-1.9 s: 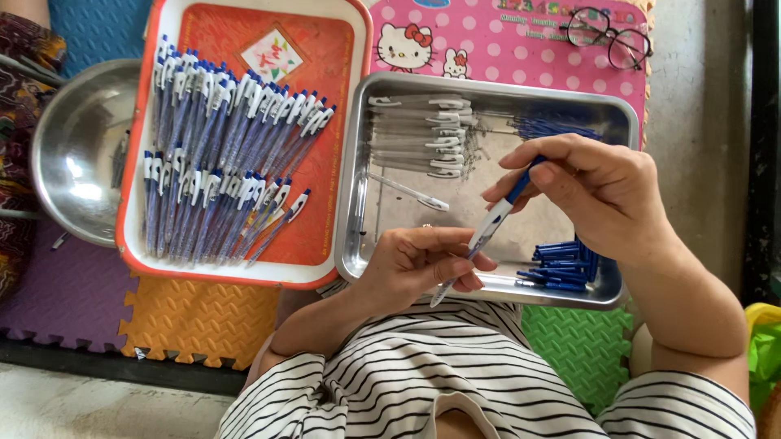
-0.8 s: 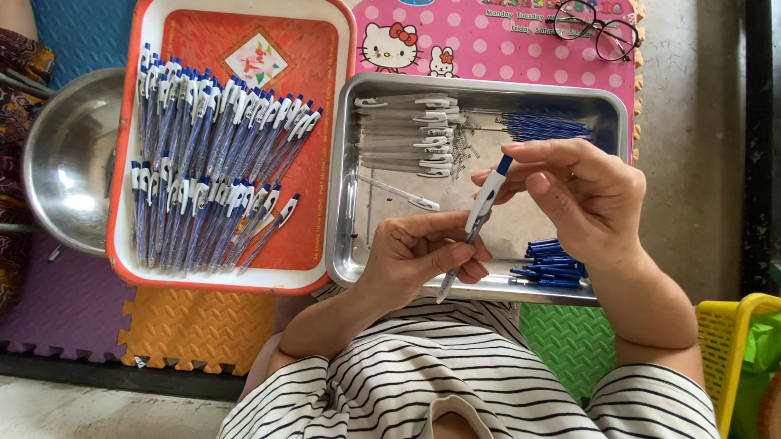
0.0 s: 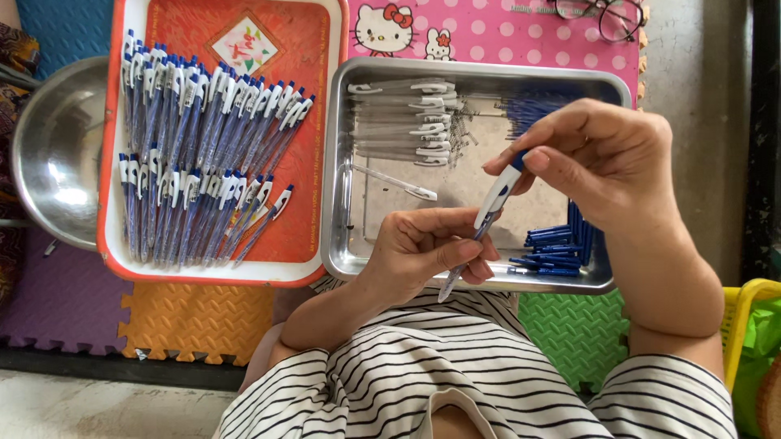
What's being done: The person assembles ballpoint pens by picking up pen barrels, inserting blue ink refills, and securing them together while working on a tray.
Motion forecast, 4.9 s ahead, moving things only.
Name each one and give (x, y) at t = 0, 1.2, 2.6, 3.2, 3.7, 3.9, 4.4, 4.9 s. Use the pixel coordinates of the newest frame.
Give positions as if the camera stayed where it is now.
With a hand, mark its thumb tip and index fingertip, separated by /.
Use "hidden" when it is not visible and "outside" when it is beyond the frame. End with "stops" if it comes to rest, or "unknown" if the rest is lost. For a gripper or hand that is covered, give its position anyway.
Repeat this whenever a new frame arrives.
clear pen with white clip and blue button: (482, 227) (475, 192) (234, 98) hidden hidden hidden hidden hidden
left hand: (470, 251)/(489, 213) (468, 231)/(464, 188) (252, 125)/(240, 114) (275, 111)/(267, 88) unknown
right hand: (524, 157)/(520, 149) (472, 207)/(530, 103) (569, 213)/(606, 134) outside (461, 238)/(433, 220) (534, 174)/(508, 146) (543, 212)/(534, 196) (564, 132)/(565, 127)

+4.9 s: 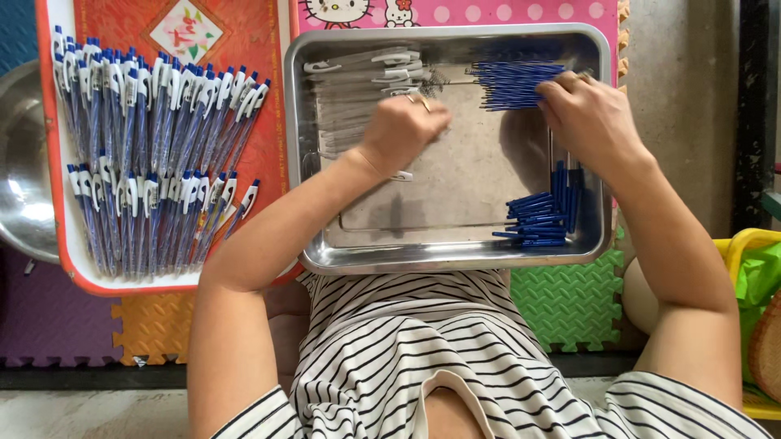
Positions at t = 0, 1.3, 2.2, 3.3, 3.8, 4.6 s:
clear pen barrel with white clip: (398, 176) (398, 176) (398, 176) (411, 195) (415, 234) (352, 222)
thin blue ink refill: hidden (478, 186) (540, 196) (497, 198) (436, 228) hidden
left hand: (429, 116)/(434, 127) (406, 166)/(411, 159) (379, 177)/(389, 163) (395, 207)/(411, 193) (412, 243)/(420, 221) (346, 212)/(347, 194)
right hand: (545, 104)/(545, 97) (497, 188)/(489, 186) (556, 186)/(545, 182) (535, 202)/(519, 197) (440, 234)/(422, 210) (564, 200)/(558, 197)

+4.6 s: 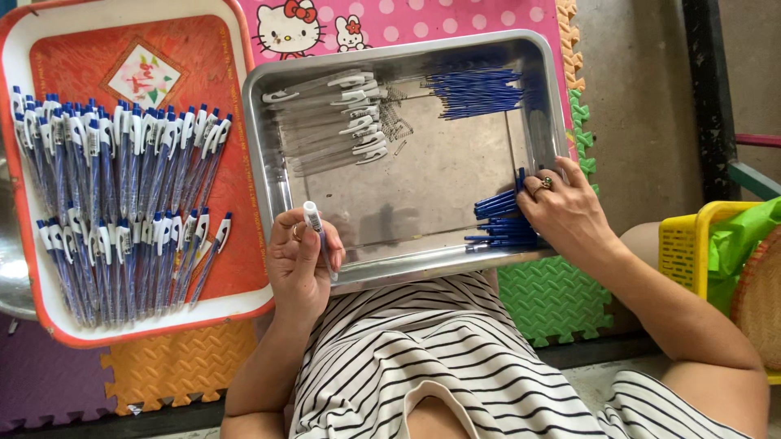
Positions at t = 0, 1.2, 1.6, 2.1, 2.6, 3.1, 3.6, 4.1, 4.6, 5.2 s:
clear pen barrel with white clip: (321, 241) (395, 214) (365, 215) (399, 244) (416, 247) (413, 232) (406, 227) (404, 218) (417, 230) (414, 231)
blue pen plunger: hidden (437, 236) (435, 217) (469, 195) (458, 207) (437, 196) (426, 183) (434, 182) (442, 181) (433, 178)
left hand: (312, 233)/(311, 215) (431, 227)/(419, 198) (409, 227)/(396, 205) (418, 248)/(434, 230) (425, 262)/(443, 235) (420, 246)/(432, 218) (421, 252)/(433, 204) (420, 244)/(429, 196) (431, 249)/(453, 203) (430, 246)/(452, 196)
right hand: (529, 194)/(523, 192) (440, 255)/(429, 235) (450, 230)/(448, 212) (494, 190)/(477, 175) (462, 203)/(457, 186) (426, 199)/(429, 192) (454, 199)/(423, 165) (443, 207)/(417, 171) (451, 174)/(445, 163) (438, 175)/(440, 173)

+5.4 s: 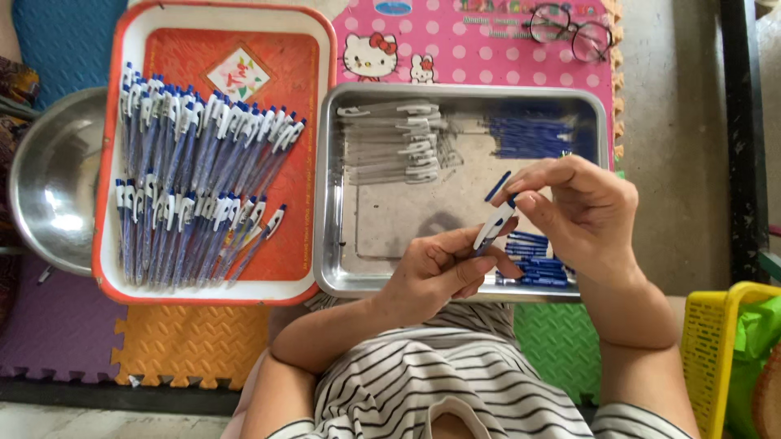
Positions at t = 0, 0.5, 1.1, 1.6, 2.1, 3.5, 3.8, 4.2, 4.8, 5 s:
clear pen barrel with white clip: (486, 238) (488, 235) (471, 222) (461, 211) (285, 148) (297, 161) stops
blue pen plunger: (512, 200) (515, 206) (493, 190) (478, 173) (295, 107) hidden hidden hidden hidden hidden
thin blue ink refill: hidden hidden hidden hidden hidden hidden hidden hidden (560, 229) (602, 264)
left hand: (490, 261)/(516, 226) (492, 257)/(513, 218) (473, 241)/(488, 211) (462, 232)/(474, 201) (293, 167)/(287, 135) (462, 172)/(464, 176) (461, 166)/(464, 171) (469, 159)/(474, 158) (428, 208)/(428, 190) (382, 208)/(389, 195)
right hand: (519, 196)/(519, 189) (520, 235)/(518, 195) (494, 224)/(446, 159) (468, 238)/(435, 194) (529, 234)/(515, 177) (513, 187)/(511, 187) (515, 181)/(514, 173) (537, 144)/(536, 146) (549, 206)/(542, 192) (590, 274)/(576, 252)

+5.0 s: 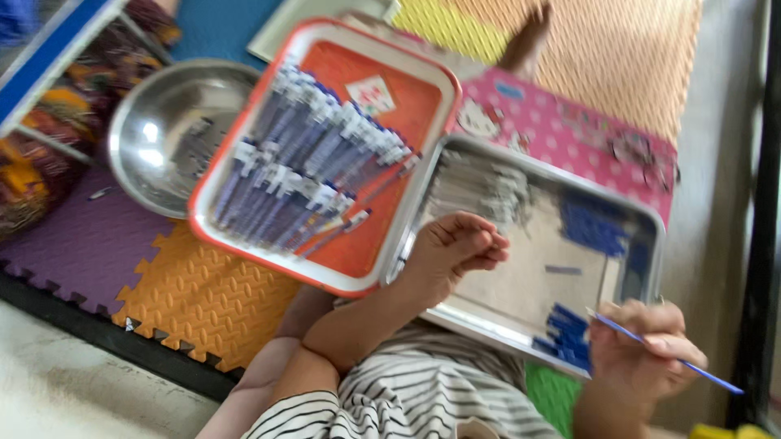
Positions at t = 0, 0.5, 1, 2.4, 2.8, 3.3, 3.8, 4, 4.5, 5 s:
blue pen plunger: (563, 270) (563, 270) (563, 270) (563, 270) (563, 270) (556, 274) (592, 306) (585, 310) (574, 309) (602, 302)
thin blue ink refill: (665, 351) (564, 317) (542, 297) (595, 314) (505, 298) hidden hidden hidden hidden hidden
clear pen barrel with white clip: hidden hidden hidden (512, 290) (509, 299) (481, 274) (516, 303) (518, 309) (516, 312) (521, 319)
left hand: (486, 240)/(492, 233) (499, 268)/(504, 261) (494, 290)/(497, 254) (496, 286)/(509, 281) (501, 304)/(510, 291) (482, 290)/(483, 268) (517, 319)/(521, 295) (516, 325)/(522, 300) (515, 329)/(522, 305) (510, 331)/(527, 316)
right hand: (653, 357)/(641, 335) (557, 321)/(548, 308) (552, 307)/(541, 293) (565, 306)/(580, 286) (582, 308)/(574, 264) (565, 280)/(565, 280) (593, 310)/(603, 282) (593, 310)/(602, 287) (597, 311)/(604, 303) (623, 289)/(631, 283)

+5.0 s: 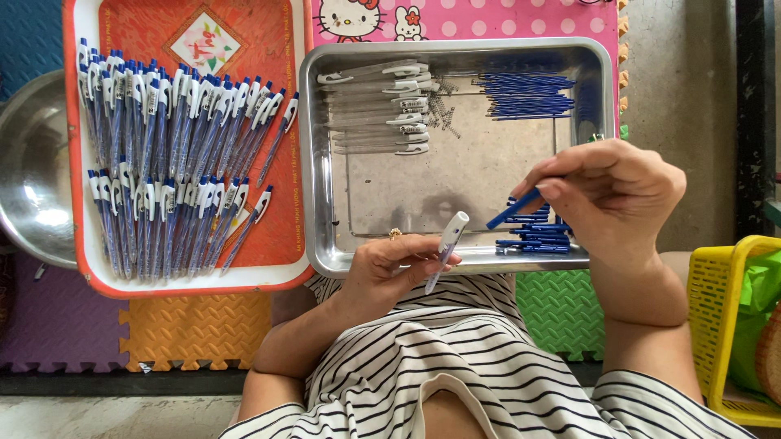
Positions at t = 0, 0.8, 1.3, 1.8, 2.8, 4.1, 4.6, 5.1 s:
blue pen plunger: (515, 207) (482, 204) (471, 186) (461, 167) (449, 164) (449, 153) (454, 161) (460, 166)
clear pen barrel with white clip: (445, 251) (452, 258) (445, 254) (438, 242) (434, 210) stops
left hand: (438, 268)/(451, 245) (445, 278)/(455, 245) (437, 266)/(452, 235) (431, 261)/(447, 226) (434, 229)/(434, 198) (432, 227)/(431, 196) (443, 228)/(437, 200) (436, 219)/(434, 197)
right hand: (536, 180)/(545, 168) (478, 190)/(475, 173) (464, 182)/(456, 174) (489, 184)/(462, 147) (432, 211)/(459, 120) (436, 209)/(459, 113) (440, 226)/(454, 148) (449, 211)/(452, 120)

